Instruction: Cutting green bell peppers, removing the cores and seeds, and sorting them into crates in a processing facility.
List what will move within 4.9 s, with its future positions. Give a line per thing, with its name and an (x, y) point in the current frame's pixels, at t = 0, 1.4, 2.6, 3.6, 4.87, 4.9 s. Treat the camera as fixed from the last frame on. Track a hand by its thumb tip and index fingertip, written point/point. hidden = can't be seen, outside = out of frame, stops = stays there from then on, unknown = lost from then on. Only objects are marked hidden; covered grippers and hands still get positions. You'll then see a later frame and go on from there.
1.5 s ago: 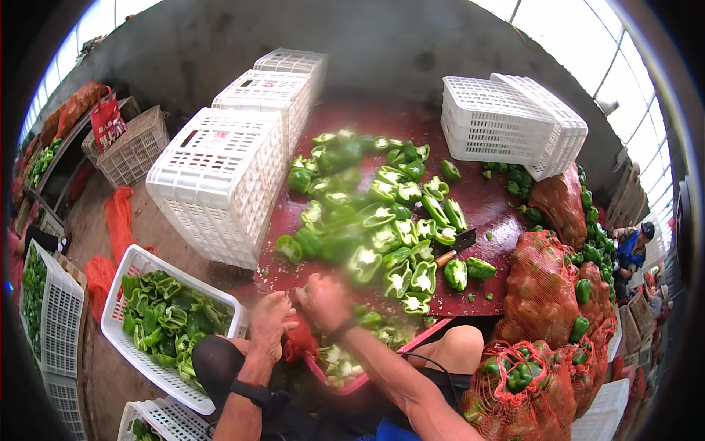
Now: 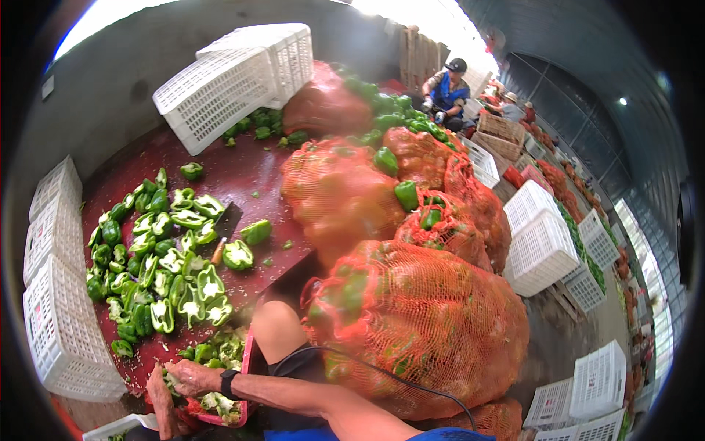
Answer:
small green pepper half: (171, 380) (172, 359) (173, 365) (172, 372) (164, 385) (164, 384)
left hand: (157, 367)/(164, 364) (156, 355)/(164, 351) (161, 359)/(163, 359) (168, 369)/(169, 369) (144, 376)/(149, 371) (142, 375)/(149, 371)
right hand: (177, 386)/(171, 372) (175, 363)/(174, 349) (179, 376)/(184, 371) (177, 370)/(168, 357) (192, 297)/(191, 296) (190, 298)/(189, 297)

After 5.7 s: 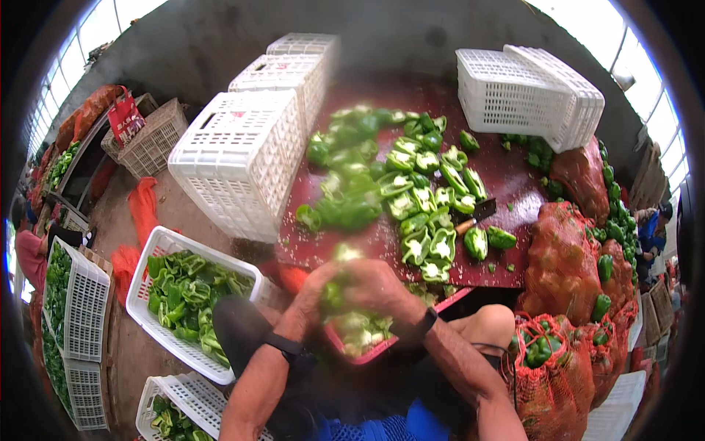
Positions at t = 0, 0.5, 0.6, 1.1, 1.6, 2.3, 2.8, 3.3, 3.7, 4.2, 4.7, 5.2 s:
small green pepper half: (332, 295) (340, 300) (342, 300) (342, 312) (338, 304) (305, 313) (302, 320) (280, 329) (294, 325) (261, 308) (208, 305) (208, 305)
large green pepper half: (348, 259) (352, 264) (350, 266) (351, 277) (350, 277) (309, 260) (303, 259) (269, 258) (289, 263) (233, 250) hidden hidden
left hand: (333, 262)/(344, 265) (343, 276)/(349, 268) (345, 277)/(351, 273) (357, 288)/(358, 288) (334, 280)/(338, 274) (297, 274)/(306, 260) (290, 273)/(297, 255) (258, 275)/(270, 262) (274, 277)/(284, 261) (228, 273)/(233, 259) (193, 307)/(184, 301) (313, 283)/(315, 269)
right hand: (344, 289)/(343, 276) (365, 274)/(367, 271) (365, 277)/(369, 270) (357, 292)/(366, 280) (394, 257)/(391, 250) (385, 299)/(388, 295) (386, 302)/(392, 299) (363, 310)/(360, 307) (359, 308)/(357, 299) (373, 302)/(378, 299) (435, 245)/(438, 246) (394, 257)/(402, 254)

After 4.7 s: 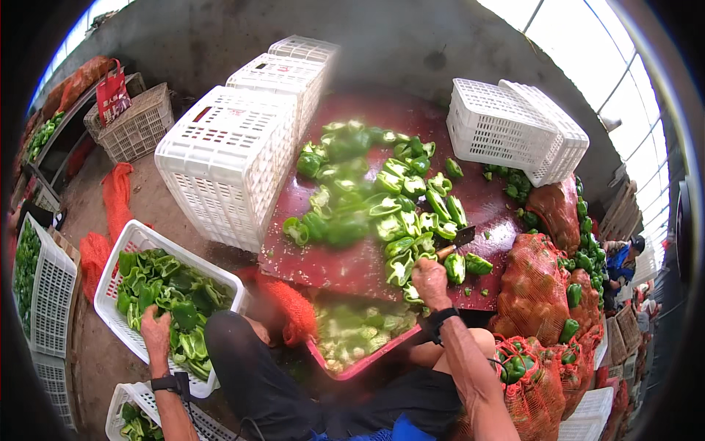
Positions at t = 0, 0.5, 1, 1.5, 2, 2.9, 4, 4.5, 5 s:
long green pepper half: (399, 269) (390, 268) (326, 306) (323, 301) (306, 301) hidden hidden hidden hidden
short green pepper half: (412, 293) (412, 293) (412, 293) (412, 293) (412, 293) (417, 288) (302, 320) (164, 294) hidden
left hand: (164, 314)/(155, 307) (309, 303)/(308, 288) (324, 305)/(326, 290) (316, 302)/(320, 286) (288, 289)/(297, 266) (226, 297)/(223, 280) (287, 307)/(297, 309) (175, 285)/(166, 272) (150, 322)/(131, 306)
right hand: (414, 267)/(417, 268) (374, 276)/(382, 273) (310, 337)/(313, 323) (311, 336)/(322, 329) (344, 341)/(345, 332) (403, 296)/(409, 291) (300, 322)/(313, 324) (360, 276)/(366, 276) (310, 236)/(305, 225)

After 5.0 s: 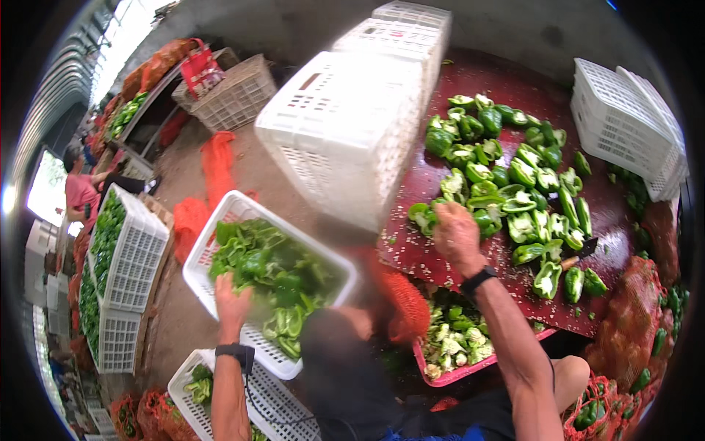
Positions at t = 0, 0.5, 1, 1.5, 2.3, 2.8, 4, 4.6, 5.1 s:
round green pepper half: (422, 217) (422, 217) (413, 217) (400, 220) (404, 264) (434, 291) hidden (432, 310) (444, 313)
left hand: (247, 290)/(228, 272) (283, 272)/(278, 253) (386, 291)/(388, 275) (355, 277)/(360, 265) (385, 252)/(393, 243) (431, 270)/(436, 279) (442, 289)/(449, 287) (438, 289)/(443, 288) (442, 278)/(450, 283)
right hand: (443, 223)/(438, 210) (437, 244)/(436, 240) (409, 213)/(417, 212) (429, 235)/(428, 237) (405, 278)/(403, 250) (425, 308)/(430, 290) (432, 314)/(443, 297) (438, 321)/(442, 300) (456, 315)/(454, 306)

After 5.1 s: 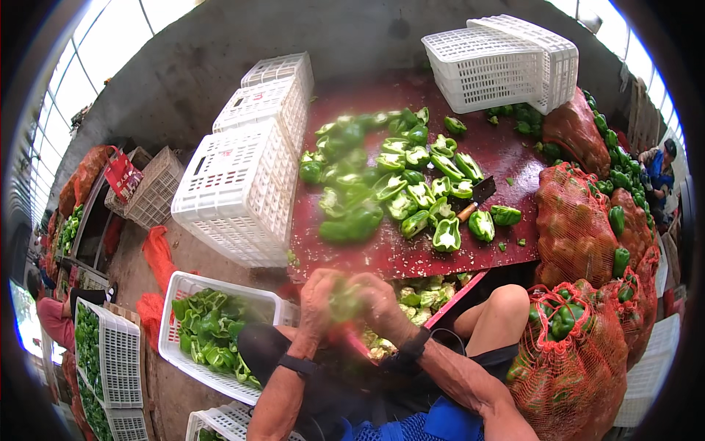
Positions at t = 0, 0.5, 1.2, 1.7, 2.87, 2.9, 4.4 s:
round green pepper half: (345, 300) (321, 299) hidden hidden (330, 314) (328, 314) hidden
glossy green pepper piece: (414, 224) (414, 224) (374, 259) (350, 282) (343, 281) (342, 282) hidden
left hand: (328, 273)/(338, 275) (308, 275)/(322, 276) (349, 274)/(351, 271) (351, 287)/(347, 272) (332, 286)/(331, 270) (332, 285)/(331, 271) (213, 257)/(211, 247)
right hand: (354, 297)/(349, 290) (399, 266)/(401, 266) (384, 254)/(375, 255) (359, 288)/(367, 277) (372, 290)/(374, 280) (375, 292)/(376, 282) (475, 227)/(479, 228)

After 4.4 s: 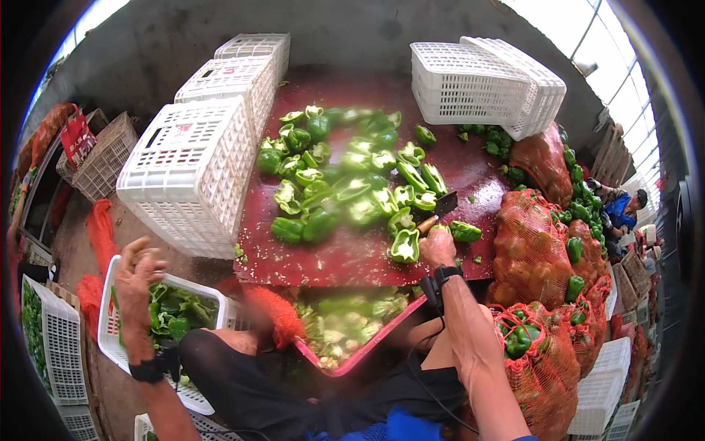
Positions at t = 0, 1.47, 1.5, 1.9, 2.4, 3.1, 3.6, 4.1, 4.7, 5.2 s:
hollow green pepper half: (404, 246) (297, 273) (287, 276) (285, 282) (299, 282) (122, 297) hidden hidden hidden hidden
green pepper half with pale core: (355, 210) (355, 210) (355, 210) (355, 210) (355, 210) (355, 210) (349, 207) (340, 232) (288, 273) (307, 282)
left hand: (149, 253)/(147, 239) (312, 276)/(307, 265) (308, 274)/(304, 265) (291, 276)/(297, 273) (311, 281)/(309, 274) (131, 309)/(124, 298) (262, 311)/(258, 283) (301, 299)/(302, 295) (286, 275)/(285, 259) (301, 274)/(299, 263)
right hand: (425, 239)/(430, 239) (299, 293)/(301, 281) (297, 292)/(299, 279) (312, 283)/(305, 270) (334, 281)/(330, 272) (369, 241)/(369, 239) (342, 212)/(360, 209) (340, 235)/(351, 221) (302, 280)/(299, 268) (315, 287)/(308, 270)

